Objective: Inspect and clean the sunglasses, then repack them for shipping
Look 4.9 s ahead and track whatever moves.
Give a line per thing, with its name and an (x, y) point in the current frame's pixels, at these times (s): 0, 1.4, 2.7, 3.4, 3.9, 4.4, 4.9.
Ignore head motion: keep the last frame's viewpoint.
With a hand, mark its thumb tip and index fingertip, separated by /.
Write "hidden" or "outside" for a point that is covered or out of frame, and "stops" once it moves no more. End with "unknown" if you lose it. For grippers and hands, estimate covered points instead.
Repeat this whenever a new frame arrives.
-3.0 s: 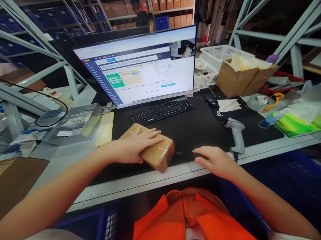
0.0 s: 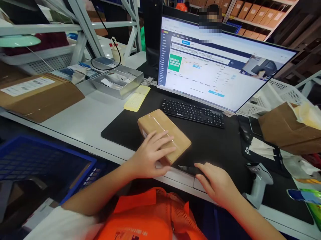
small brown cardboard shipping box: (164, 137) (192, 143) (188, 138) stops
black utility knife: (190, 170) (225, 139) (201, 141) (193, 141) (193, 140) (242, 141) (197, 140)
left hand: (167, 163)/(174, 148) (167, 155)/(169, 142) (175, 152)/(179, 148) (181, 151)/(181, 148) (183, 151)/(184, 143) (185, 151)/(186, 142) (188, 152)/(189, 140)
right hand: (199, 175)/(194, 166) (226, 140)/(217, 131) (211, 152)/(201, 138) (204, 151)/(194, 138) (207, 152)/(195, 138) (246, 150)/(240, 143) (209, 150)/(201, 139)

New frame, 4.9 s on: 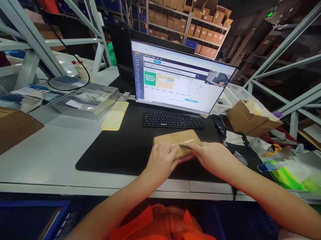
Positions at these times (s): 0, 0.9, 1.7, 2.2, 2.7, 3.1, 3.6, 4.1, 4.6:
small brown cardboard shipping box: (177, 145) (182, 150) (179, 154) (181, 152) (178, 149) (177, 148) (179, 150) (177, 148) (175, 149)
black utility knife: (185, 146) (217, 143) (204, 143) (222, 137) (190, 145) (187, 146) (199, 143) (167, 153) (181, 149)
left hand: (179, 159)/(177, 148) (189, 147)/(180, 144) (190, 139)/(193, 135) (189, 139)/(191, 134) (171, 147)/(172, 132) (169, 147)/(171, 131) (167, 142)/(171, 133) (160, 161)/(168, 133) (160, 160)/(167, 133)
right hand: (196, 152)/(188, 144) (221, 147)/(217, 143) (212, 148)/(206, 143) (226, 139)/(224, 138) (199, 151)/(191, 146) (197, 149)/(191, 148) (207, 145)/(200, 142) (176, 156)/(169, 152) (191, 151)/(185, 146)

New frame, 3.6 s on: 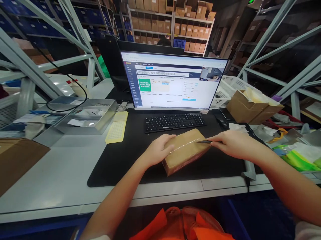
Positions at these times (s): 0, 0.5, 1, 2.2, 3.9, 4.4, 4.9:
black utility knife: (204, 141) (174, 156) (187, 149) hidden hidden hidden hidden
left hand: (173, 145)/(175, 136) (169, 165)/(171, 136) (168, 164)/(171, 136) (184, 148)/(189, 131) (195, 146)/(195, 129) unknown
right hand: (212, 142)/(205, 139) (184, 158)/(176, 155) (198, 150)/(191, 146) (201, 141)/(199, 131) (207, 145)/(201, 134) unknown

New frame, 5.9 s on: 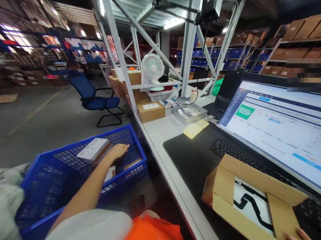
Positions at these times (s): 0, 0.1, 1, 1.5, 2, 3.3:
small brown cardboard shipping box: (248, 204) (248, 204) (246, 200) (246, 201) (242, 188) (248, 186)
white box sleeve with sunglasses print: (249, 199) (249, 200) (248, 200) (246, 201) (248, 175) hidden
left hand: (134, 143)/(130, 148) (141, 148)/(141, 149) (227, 194)/(228, 199) (209, 171)/(203, 170) (221, 185)/(219, 158) (223, 155)/(236, 164)

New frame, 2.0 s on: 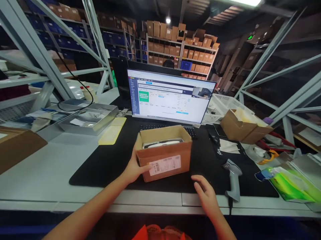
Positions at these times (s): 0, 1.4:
left hand: (151, 165)/(144, 145) (144, 141)/(156, 140)
right hand: (195, 183)/(191, 180) (169, 154)/(161, 128)

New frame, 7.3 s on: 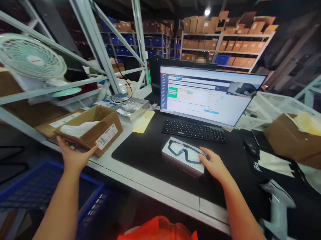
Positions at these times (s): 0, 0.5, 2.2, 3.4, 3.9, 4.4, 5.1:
small brown cardboard shipping box: (127, 126) (91, 130) stops
white box sleeve with sunglasses print: (184, 156) (184, 153) (173, 141) (144, 119) (138, 118) (138, 125) (137, 137)
inner box tray with black glasses case: hidden hidden hidden (182, 148) (178, 155) (181, 156) (183, 158)
right hand: (201, 153)/(199, 147) (203, 166)/(203, 167) (196, 152)/(192, 148) (198, 149)/(194, 147) (180, 175)/(186, 144) (186, 172)/(187, 153) (213, 153)/(214, 149)

